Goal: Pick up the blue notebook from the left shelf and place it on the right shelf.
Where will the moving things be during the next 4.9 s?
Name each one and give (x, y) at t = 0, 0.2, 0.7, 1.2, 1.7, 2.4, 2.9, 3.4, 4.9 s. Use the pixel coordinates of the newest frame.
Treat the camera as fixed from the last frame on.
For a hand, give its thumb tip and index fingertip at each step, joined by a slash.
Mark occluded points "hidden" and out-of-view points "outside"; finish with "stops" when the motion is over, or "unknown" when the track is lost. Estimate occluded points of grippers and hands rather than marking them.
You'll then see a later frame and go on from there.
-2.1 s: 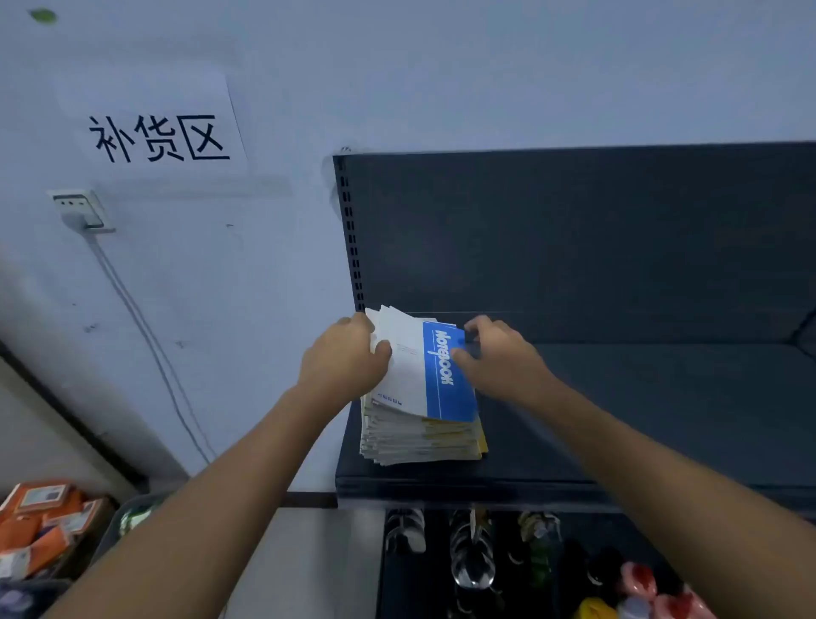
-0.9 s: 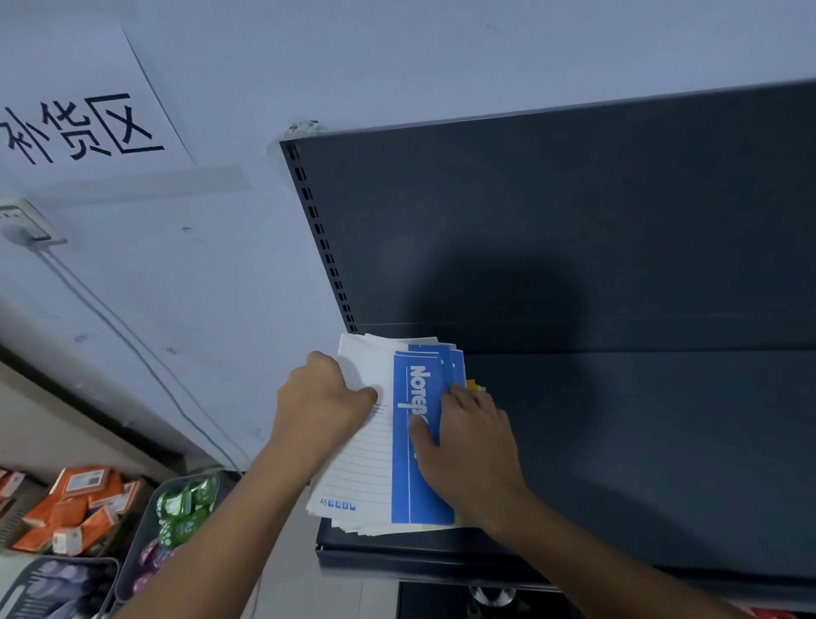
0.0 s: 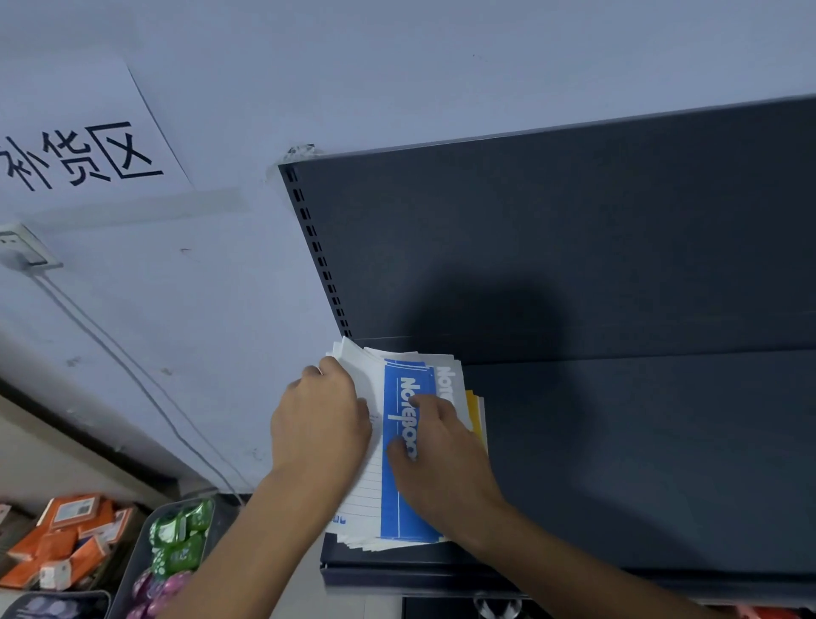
blue and white notebook stack: (383, 444) (383, 445) (413, 421) (624, 448) outside outside outside outside outside
left hand: (356, 389)/(332, 384) (365, 383)/(336, 372) (381, 367)/(379, 355) (583, 394)/(567, 375) outside outside outside outside outside
right hand: (399, 428)/(408, 394) (397, 427)/(406, 394) (433, 386)/(456, 368) (674, 423)/(689, 406) outside outside outside outside outside

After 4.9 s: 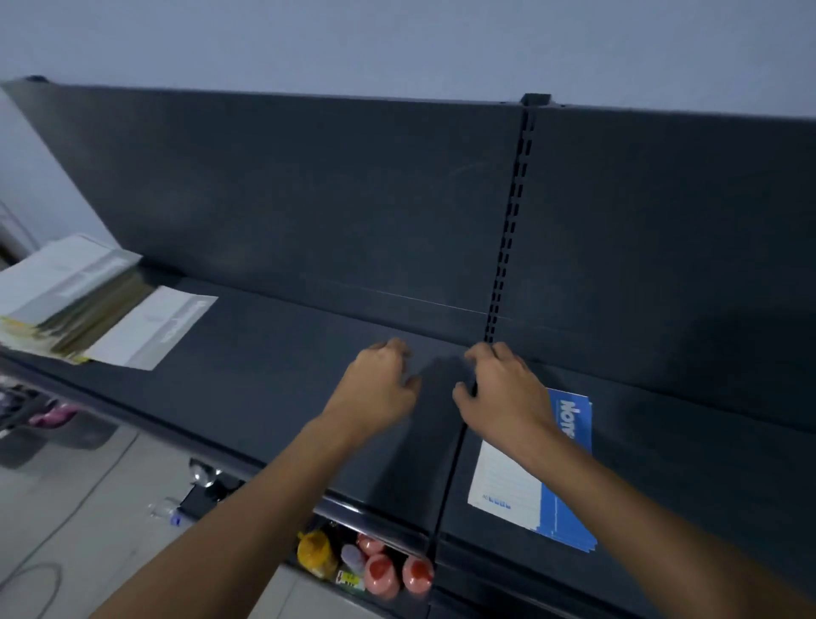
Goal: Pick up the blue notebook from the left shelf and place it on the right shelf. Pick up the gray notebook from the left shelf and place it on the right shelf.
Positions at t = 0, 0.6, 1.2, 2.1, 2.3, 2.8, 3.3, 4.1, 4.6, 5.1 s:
gray and white notebook stack: (64, 278) (64, 278) (64, 278) (75, 287) (88, 290) (69, 296) (57, 299) (74, 284) (180, 332) (179, 339)
left hand: (414, 375)/(406, 351) (164, 379)/(170, 357) (18, 348)/(32, 339) (26, 255)/(19, 252) (34, 258)/(28, 249) (29, 260)/(11, 255) (27, 263)/(9, 253) (34, 236)/(34, 236) (142, 309)/(131, 296) (154, 314)/(138, 300)
right hand: (460, 375)/(470, 352) (211, 369)/(224, 345) (76, 333)/(90, 318) (94, 295)/(113, 292) (96, 272)/(101, 290) (59, 270)/(90, 275) (41, 275)/(83, 282) (67, 261)/(87, 269) (168, 316)/(191, 317) (157, 324)/(177, 321)

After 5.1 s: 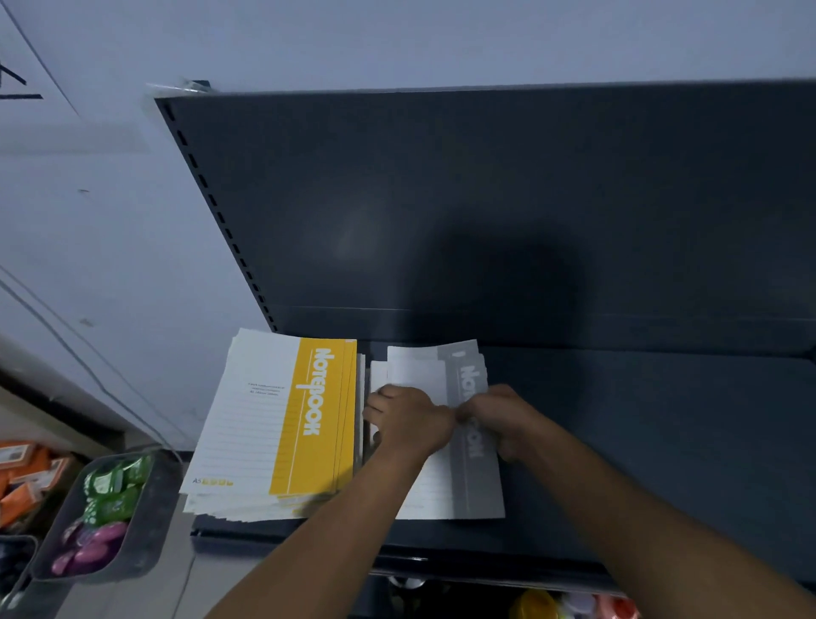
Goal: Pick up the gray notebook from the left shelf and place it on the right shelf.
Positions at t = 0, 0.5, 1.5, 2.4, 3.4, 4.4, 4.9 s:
gray and white notebook stack: (444, 431) (532, 433) outside outside outside outside outside
left hand: (441, 411)/(381, 395) (492, 387)/(478, 389) outside outside outside outside outside
right hand: (453, 424)/(456, 411) (547, 413)/(558, 401) outside outside outside outside outside

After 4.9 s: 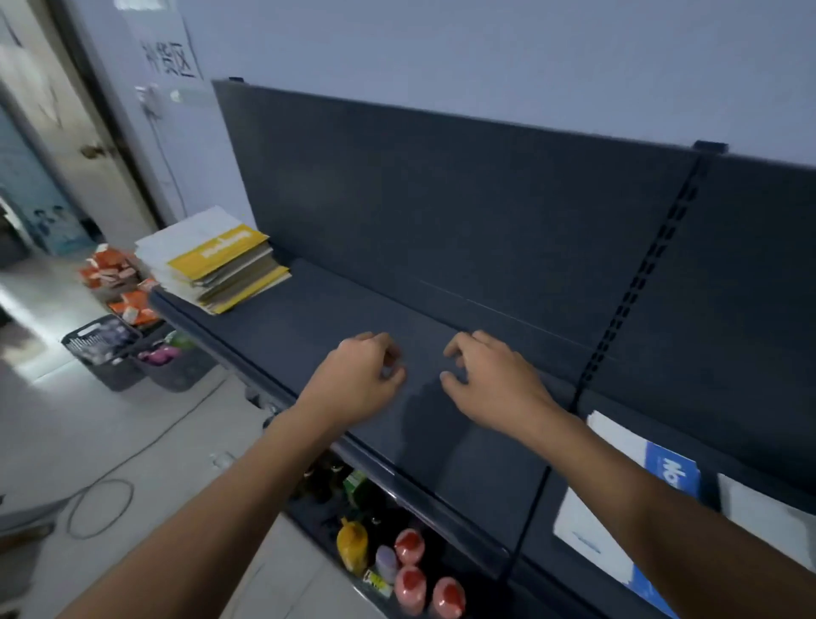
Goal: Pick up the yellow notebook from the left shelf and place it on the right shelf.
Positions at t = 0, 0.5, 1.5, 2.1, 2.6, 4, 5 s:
yellow and white notebook stack: (204, 244) (204, 244) (204, 244) (204, 244) (202, 246) (180, 237) (173, 224)
left hand: (403, 364)/(396, 357) (222, 325)/(224, 326) (161, 239)/(170, 239) (189, 225)/(188, 212) (201, 219)/(193, 217) (187, 214)/(182, 212) (177, 198)/(175, 203)
right hand: (441, 365)/(446, 349) (262, 315)/(271, 304) (211, 253)/(221, 252) (235, 248)/(246, 249) (219, 239)/(233, 250) (187, 233)/(188, 237) (181, 215)/(209, 212)

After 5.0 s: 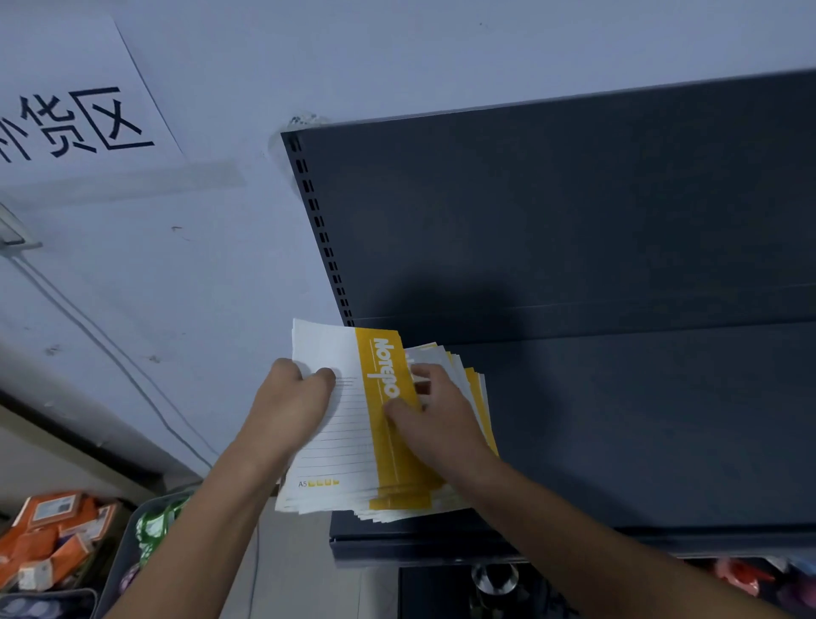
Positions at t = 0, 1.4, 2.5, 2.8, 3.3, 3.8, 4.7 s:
yellow and white notebook stack: (357, 415) outside outside outside outside outside outside
left hand: (328, 367)/(315, 377) outside outside outside outside outside outside
right hand: (389, 391)/(407, 358) outside outside outside outside outside outside

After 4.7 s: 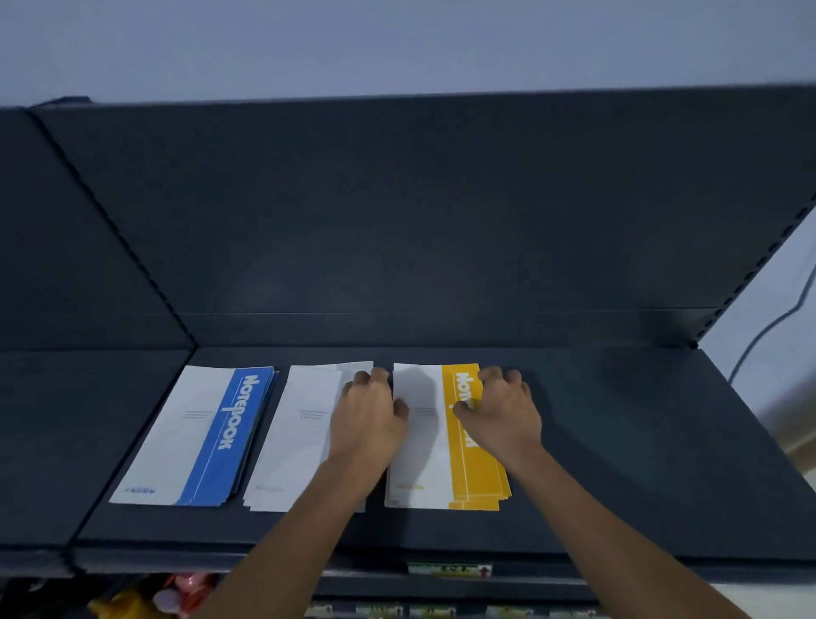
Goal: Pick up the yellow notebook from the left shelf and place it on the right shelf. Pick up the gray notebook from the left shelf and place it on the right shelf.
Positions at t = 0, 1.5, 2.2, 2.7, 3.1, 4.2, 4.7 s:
left hand: (397, 391)/(384, 370) outside outside outside outside outside outside
right hand: (459, 401)/(481, 379) outside outside outside outside outside outside

